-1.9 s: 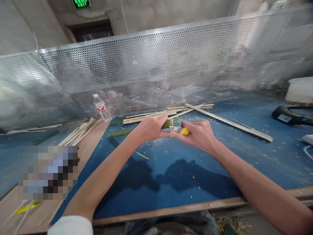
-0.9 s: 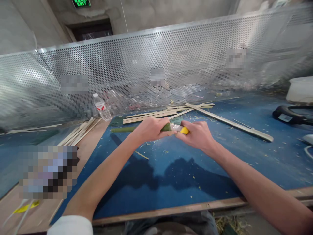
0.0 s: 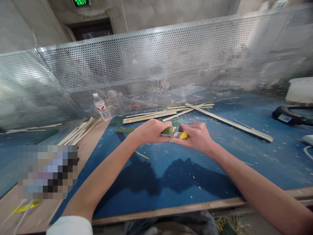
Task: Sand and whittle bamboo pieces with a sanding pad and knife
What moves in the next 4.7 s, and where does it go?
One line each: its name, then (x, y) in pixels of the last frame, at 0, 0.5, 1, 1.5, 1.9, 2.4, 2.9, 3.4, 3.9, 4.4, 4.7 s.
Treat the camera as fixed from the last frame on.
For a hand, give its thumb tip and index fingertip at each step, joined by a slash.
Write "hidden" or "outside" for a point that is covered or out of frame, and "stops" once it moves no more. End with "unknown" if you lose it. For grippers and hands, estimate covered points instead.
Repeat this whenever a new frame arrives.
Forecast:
left hand: (176, 140)/(166, 134) (176, 137)/(164, 135) (178, 147)/(163, 137) (177, 148)/(163, 139) (174, 141)/(163, 136) (177, 136)/(162, 132) (177, 139)/(164, 131) (177, 133)/(165, 129) (176, 136)/(165, 128) (178, 138)/(166, 130) (178, 140)/(166, 131)
right hand: (171, 139)/(183, 137) (172, 133)/(183, 136) (171, 142)/(185, 140) (171, 143)/(182, 140) (171, 138)/(183, 137) (172, 133)/(182, 134) (171, 136)/(182, 135) (173, 131)/(183, 134) (172, 134)/(182, 136) (173, 134)/(181, 136) (173, 137)/(181, 138)

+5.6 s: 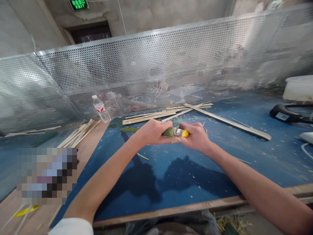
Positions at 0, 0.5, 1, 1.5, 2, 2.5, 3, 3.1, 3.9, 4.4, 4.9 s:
green split bamboo piece: (168, 133) (167, 131) (166, 128) (166, 124) (165, 123) (168, 127) (165, 130) (165, 128) (171, 123) (157, 105) (142, 90)
yellow utility knife: (183, 133) (182, 135) (182, 133) (182, 131) (182, 130) (183, 129) (182, 135) (182, 135) (186, 124) (187, 121) (183, 125)
left hand: (178, 140)/(167, 134) (177, 141)/(165, 132) (177, 138)/(165, 129) (176, 134)/(164, 127) (176, 134)/(163, 127) (177, 132)/(165, 130) (178, 144)/(162, 133) (178, 145)/(162, 132) (166, 128)/(170, 123) (163, 110)/(167, 103) (141, 58)/(143, 41)
right hand: (173, 134)/(182, 137) (171, 138)/(180, 138) (172, 135)/(181, 135) (174, 131)/(182, 133) (174, 131)/(182, 133) (175, 129)/(183, 133) (174, 136)/(183, 138) (176, 134)/(182, 137) (172, 130)/(175, 128) (173, 123)/(177, 125) (170, 127)/(174, 129)

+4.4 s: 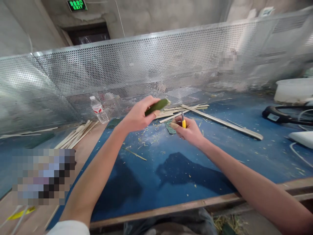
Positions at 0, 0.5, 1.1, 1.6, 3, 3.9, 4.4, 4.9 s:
green split bamboo piece: (155, 107) (140, 92) (140, 95) (143, 83) (168, 128) (166, 122) stops
yellow utility knife: (184, 122) (180, 126) (175, 129) (175, 130) (185, 134) (182, 131) (185, 129) (183, 133)
left hand: (161, 112)/(165, 104) (138, 63)/(140, 47) (143, 72)/(142, 48) (158, 72)/(159, 42) (180, 141)/(169, 131) (178, 134)/(164, 129) (180, 132)/(165, 130) (181, 135)/(164, 129)
right hand: (170, 124)/(174, 126) (167, 128)/(171, 130) (164, 133)/(168, 135) (165, 132)/(169, 134) (175, 136)/(185, 138) (176, 133)/(181, 134) (178, 131)/(185, 132) (177, 135)/(182, 136)

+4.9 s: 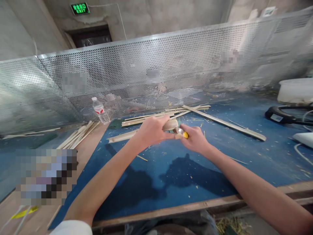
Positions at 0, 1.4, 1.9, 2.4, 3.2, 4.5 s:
yellow utility knife: (184, 133) (183, 129) (183, 130) (187, 128) (180, 137) (182, 137)
right hand: (178, 135)/(183, 137) (174, 130)/(180, 134) (174, 131)/(180, 135) (178, 128)/(182, 131) (173, 140)/(181, 142) (175, 141)/(185, 141)

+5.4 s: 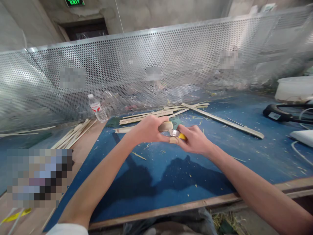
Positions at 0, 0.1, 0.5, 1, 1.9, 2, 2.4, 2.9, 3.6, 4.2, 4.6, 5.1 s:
yellow utility knife: (180, 135) (180, 134) (179, 134) (183, 128) (181, 133) (182, 129) (182, 133) (181, 135) (181, 134) (181, 134) (184, 125) (182, 134)
left hand: (175, 141)/(163, 131) (174, 138)/(163, 132) (176, 138)/(163, 132) (173, 130)/(159, 129) (178, 134)/(165, 131) (176, 130)/(163, 131) (177, 135)/(162, 129) (178, 137)/(164, 132) (178, 137)/(162, 130) (179, 137)/(164, 132) (175, 129)/(160, 129) (178, 137)/(164, 131)
right hand: (172, 139)/(181, 139) (172, 138)/(181, 138) (177, 135)/(179, 136) (178, 129)/(184, 131) (179, 134)/(181, 135) (179, 131)/(183, 132) (178, 135)/(181, 136) (178, 137)/(180, 138) (177, 136)/(183, 136) (178, 136)/(180, 137) (181, 127)/(186, 129) (177, 137)/(181, 137)

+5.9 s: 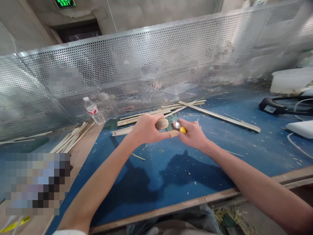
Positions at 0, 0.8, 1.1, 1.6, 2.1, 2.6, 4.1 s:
right hand: (176, 130)/(181, 131) (176, 130)/(180, 130) (174, 136)/(179, 136) (173, 135)/(179, 136) (174, 133)/(178, 135) (175, 132)/(178, 135) (172, 132)/(181, 133)

